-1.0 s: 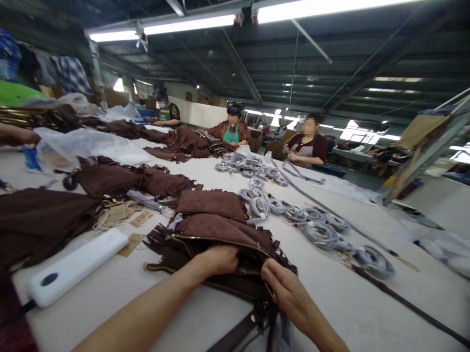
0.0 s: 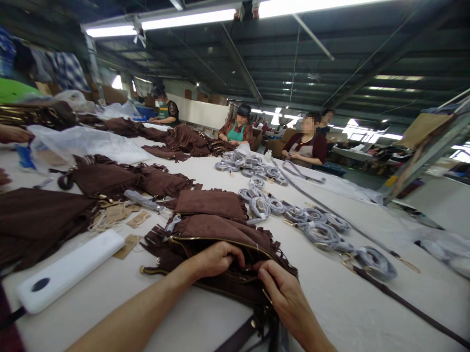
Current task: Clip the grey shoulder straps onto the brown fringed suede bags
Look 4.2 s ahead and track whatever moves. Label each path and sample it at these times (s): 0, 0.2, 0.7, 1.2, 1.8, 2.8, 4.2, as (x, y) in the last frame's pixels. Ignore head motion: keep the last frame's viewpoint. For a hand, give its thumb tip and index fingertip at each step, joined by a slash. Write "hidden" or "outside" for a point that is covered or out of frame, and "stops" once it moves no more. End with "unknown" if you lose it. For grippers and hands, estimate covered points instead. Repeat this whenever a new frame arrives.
grey wrapped shoulder strap: (282, 337) (282, 335) (282, 335) (282, 335) (283, 335) (277, 338) (259, 328)
left hand: (232, 260)/(245, 270) (233, 253)/(247, 256) (239, 269)/(247, 261) (237, 270)/(256, 263) (248, 268)/(253, 265) (250, 265)/(249, 265) (270, 286)/(261, 282)
right hand: (260, 268)/(258, 279) (262, 267)/(260, 276) (260, 270)/(264, 286) (260, 266)/(264, 283) (260, 270)/(266, 287) (258, 273)/(261, 292) (271, 261)/(264, 264)

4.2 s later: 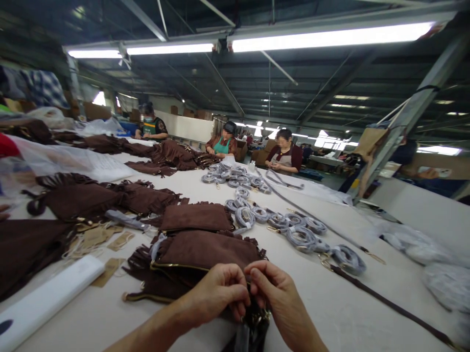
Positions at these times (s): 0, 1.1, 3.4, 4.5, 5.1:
brown fringed suede bag: (206, 256) (202, 256) (214, 263) (215, 267) (214, 271)
left hand: (251, 293)/(243, 291) (236, 284)/(238, 276) (198, 238)/(204, 241) (129, 298)/(153, 289) (135, 304)/(146, 295)
right hand: (251, 268)/(246, 273) (242, 278)/(241, 286) unknown

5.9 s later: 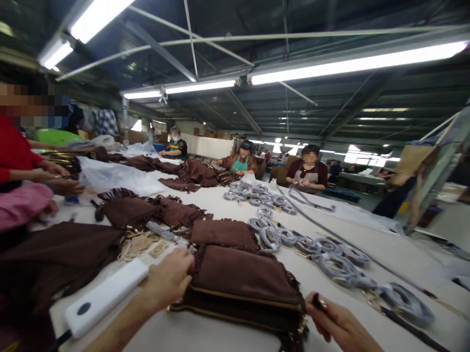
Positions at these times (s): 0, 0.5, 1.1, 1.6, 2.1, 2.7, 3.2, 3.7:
brown fringed suede bag: (244, 277) (236, 204) (145, 211) stops
left hand: (191, 280)/(196, 274) (216, 197)/(220, 197) (220, 268)/(225, 262) (237, 321)/(249, 302) (235, 320)/(248, 301) (241, 318)/(254, 294) (269, 292)/(271, 296) (275, 300)/(278, 310)

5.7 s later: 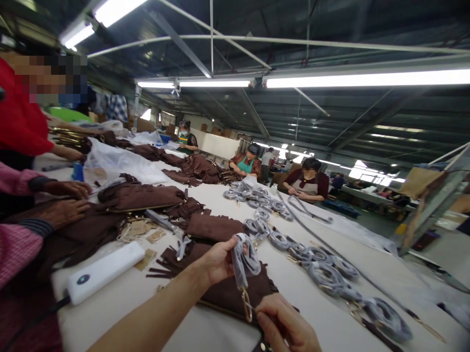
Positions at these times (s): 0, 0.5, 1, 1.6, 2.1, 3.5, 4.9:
brown fringed suede bag: (224, 284) (224, 284) (224, 284) (224, 284) (224, 284) (233, 274) (229, 269)
grey wrapped shoulder strap: (247, 258) (240, 279) (236, 329) (243, 327) (251, 333) outside outside
left hand: (235, 236)/(244, 247) (240, 264)/(237, 271) (262, 307)/(265, 317) (260, 290)/(253, 299) (269, 305)/(270, 283) (218, 285)/(215, 288) (260, 307)/(266, 304)

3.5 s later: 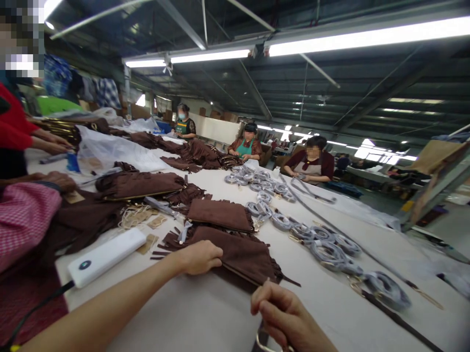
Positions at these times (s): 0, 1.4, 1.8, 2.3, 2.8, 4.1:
brown fringed suede bag: (234, 256) (227, 251) (223, 251) (231, 253) (239, 256) (239, 259)
grey wrapped shoulder strap: (263, 328) (300, 347) outside (305, 348) hidden hidden
left hand: (219, 266)/(217, 269) (261, 285)/(268, 282) (252, 291)/(258, 287) (172, 254)/(179, 255) (219, 243)/(216, 251) (204, 248)/(213, 251)
right hand: (259, 301)/(258, 312) (278, 280)/(274, 288) (267, 305)/(264, 317) (280, 291)/(277, 303) (262, 297)/(261, 309) (266, 292)/(263, 302)

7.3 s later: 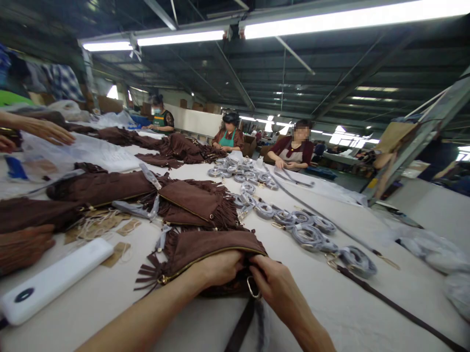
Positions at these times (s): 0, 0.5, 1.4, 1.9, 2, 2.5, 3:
grey wrapped shoulder strap: (264, 328) (249, 322) (245, 316) stops
left hand: (246, 262)/(251, 269) (268, 287)/(261, 287) (253, 263)/(247, 265) (254, 261)/(248, 262) (254, 261)/(248, 262) (251, 262)/(247, 264) (246, 263)/(246, 269)
right hand: (252, 266)/(247, 268) (269, 247)/(266, 248) (262, 254)/(259, 262) (256, 259)/(253, 263) (255, 260)/(252, 264) (253, 261)/(251, 268) (253, 265)/(251, 277)

